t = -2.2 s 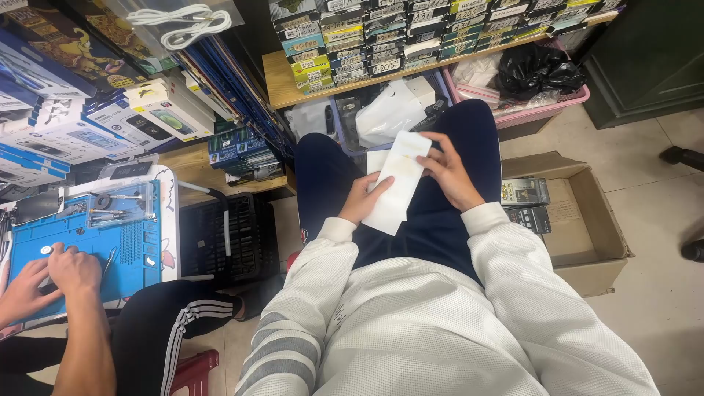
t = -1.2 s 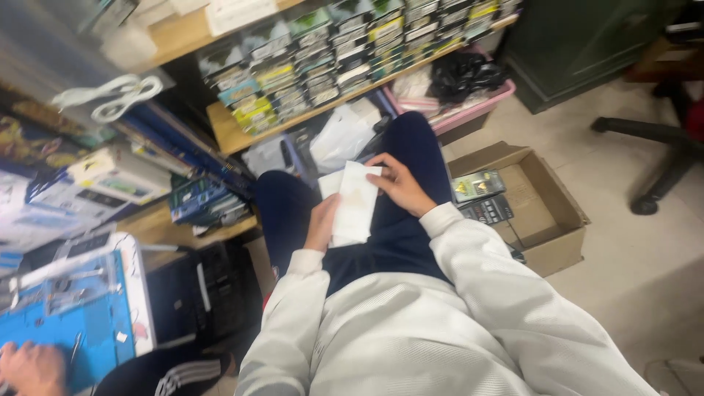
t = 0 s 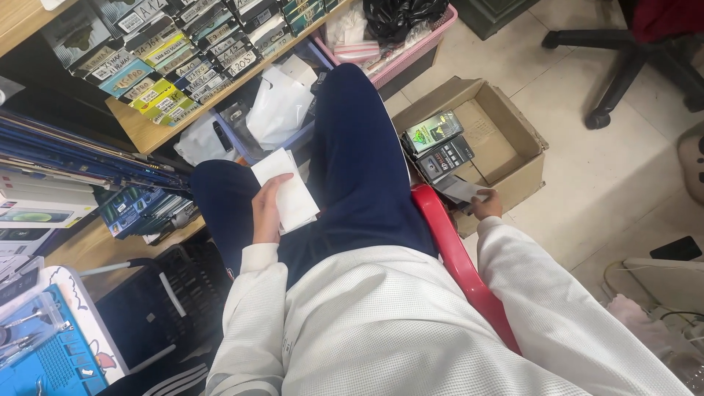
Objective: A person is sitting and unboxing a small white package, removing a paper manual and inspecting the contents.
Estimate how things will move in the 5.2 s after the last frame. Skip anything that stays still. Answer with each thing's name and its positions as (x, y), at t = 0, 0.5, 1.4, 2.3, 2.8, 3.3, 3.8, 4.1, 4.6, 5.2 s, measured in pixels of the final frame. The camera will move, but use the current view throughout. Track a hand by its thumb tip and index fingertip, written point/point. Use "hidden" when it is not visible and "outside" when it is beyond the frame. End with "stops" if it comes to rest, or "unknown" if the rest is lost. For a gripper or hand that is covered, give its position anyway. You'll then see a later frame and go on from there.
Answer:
stack of white paper sleeves: (287, 191) (284, 191) (283, 199) (282, 200) (281, 199) (276, 200) (270, 201) (271, 200) (276, 199) (280, 201)
screen protector with yellow mark: hidden hidden hidden (291, 147) (306, 122) (291, 145) (266, 148) (267, 147) (273, 148) (280, 154)
left hand: (277, 180)/(293, 175) (275, 181)/(290, 175) (282, 190)/(266, 169) (292, 194)/(298, 188) (287, 188)/(294, 185) (277, 184)/(290, 193) (266, 181)/(279, 190) (267, 180)/(279, 187) (272, 182)/(283, 188) (279, 184)/(290, 191)
right hand: (474, 198)/(479, 191) (458, 198)/(466, 193) (294, 157)/(289, 148) (296, 138)/(294, 145) (318, 108)/(312, 101) (294, 129)/(293, 126) (268, 174)/(250, 159) (267, 178)/(265, 176) (277, 166)/(264, 152) (284, 136)/(276, 112)

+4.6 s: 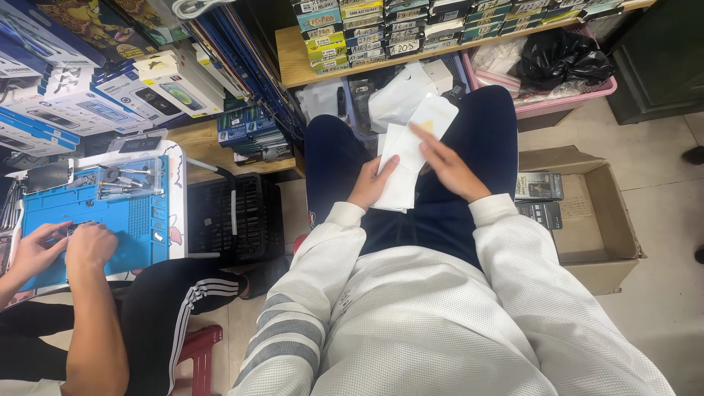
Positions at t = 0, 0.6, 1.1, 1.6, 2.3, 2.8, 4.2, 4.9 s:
right hand: (422, 144)/(413, 127) (452, 120)/(449, 97) (409, 157)/(394, 151) (429, 136)/(426, 112) (434, 130)/(450, 97) (403, 170)/(392, 153) (412, 161)/(399, 161) (426, 141)/(423, 116)

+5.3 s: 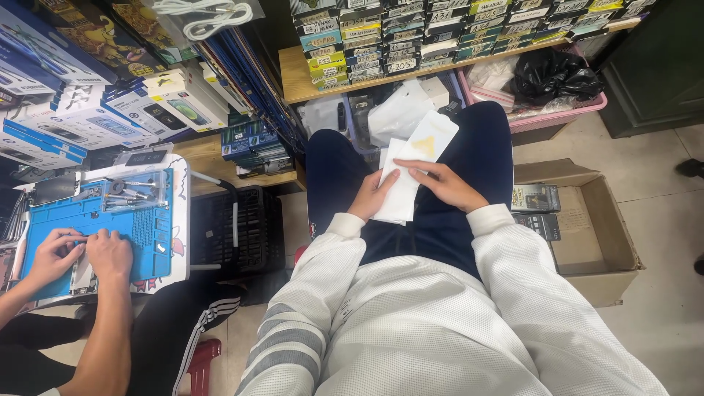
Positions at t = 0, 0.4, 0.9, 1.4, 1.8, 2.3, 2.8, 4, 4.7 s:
screen protector with yellow mark: (427, 145) (433, 147) (426, 145) (432, 148) (422, 142) (417, 138) (419, 140) (425, 147) (456, 126)
right hand: (406, 169)/(394, 160) (439, 137)/(448, 109) (402, 179)/(389, 165) (436, 137)/(448, 109) (415, 158)/(409, 135) (421, 156)/(408, 153) (427, 151)/(425, 129) (428, 146)/(426, 141) (455, 134)/(462, 125)

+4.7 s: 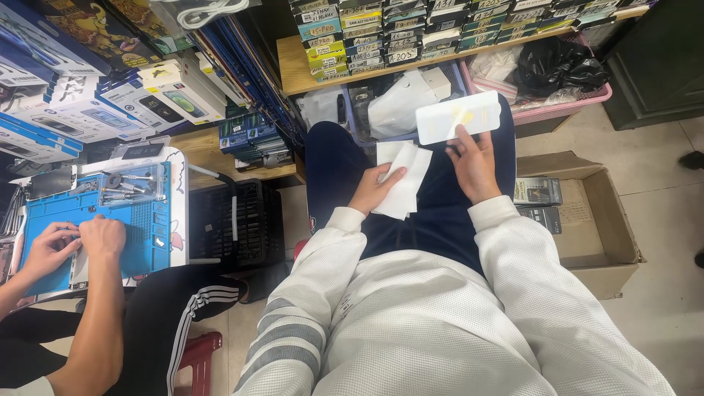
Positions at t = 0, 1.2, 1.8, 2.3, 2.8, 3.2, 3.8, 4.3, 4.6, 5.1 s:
white paper sleeve: (404, 181) (404, 172) (531, 118) (543, 258) hidden hidden hidden hidden hidden hidden
screen protector with yellow mark: (458, 118) (418, 137) hidden hidden hidden hidden hidden hidden hidden hidden
left hand: (408, 170)/(407, 171) (402, 165)/(405, 165) (387, 158)/(402, 158) (394, 160)/(411, 164) (392, 164)/(406, 161) (394, 168)/(403, 158) (401, 165)/(394, 142) (409, 171)/(409, 168) stops
right hand: (457, 126)/(464, 117) (424, 148)/(424, 134) (559, 130)/(581, 117) (563, 262)/(573, 257) (541, 249)/(544, 246) (513, 117)/(505, 112) (424, 149)/(423, 139) (436, 141)/(428, 144) (425, 146)/(420, 151) (433, 135)/(428, 137)

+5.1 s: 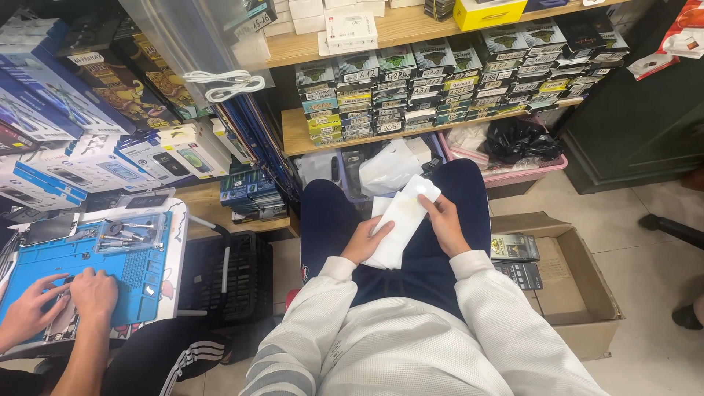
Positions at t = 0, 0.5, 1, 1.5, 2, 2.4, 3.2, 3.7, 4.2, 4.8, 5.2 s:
stack of white paper sleeves: (392, 233) (380, 222) (388, 231) (383, 226) (388, 232) (386, 229) (383, 226) (388, 231) (378, 224) (384, 227) (386, 230)
screen protector with yellow mark: (419, 194) (444, 185) (414, 203) (404, 194) (415, 202) (411, 199) (404, 196) (413, 201) (397, 191) (405, 195) (410, 198)
left hand: (394, 222)/(396, 223) (377, 211)/(377, 213) (389, 217)/(389, 216) (382, 212)/(384, 210) (388, 218)/(389, 215) (386, 214)/(390, 212) (382, 212)/(387, 212) (388, 217)/(390, 214) (378, 210)/(380, 208) (383, 212)/(384, 210) (387, 216)/(388, 214)
right hand: (418, 192)/(414, 194) (463, 179)/(457, 173) (422, 194)/(440, 171) (390, 221)/(379, 212) (427, 191)/(428, 171) (393, 222)/(381, 212) (388, 228)/(382, 212) (421, 192)/(429, 168) (390, 229)/(380, 217) (417, 199)/(410, 187) (424, 196)/(433, 172)

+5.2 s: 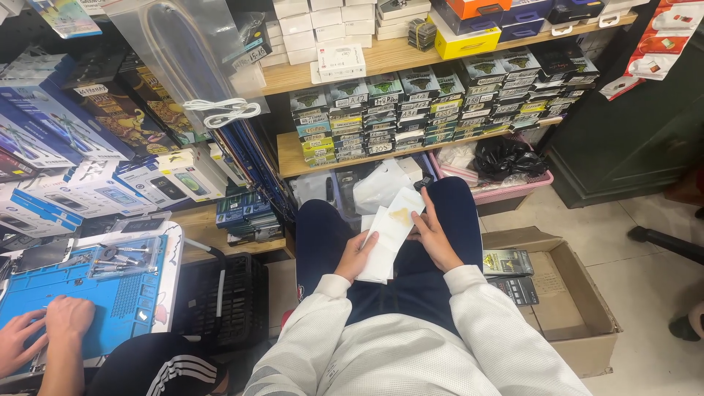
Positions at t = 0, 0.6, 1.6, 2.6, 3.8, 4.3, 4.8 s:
right hand: (415, 212)/(422, 189) (396, 224)/(387, 213) (399, 215)/(393, 203) (408, 210)/(413, 187) (397, 225)/(391, 208) (405, 219)/(404, 200) (403, 218)/(400, 213)

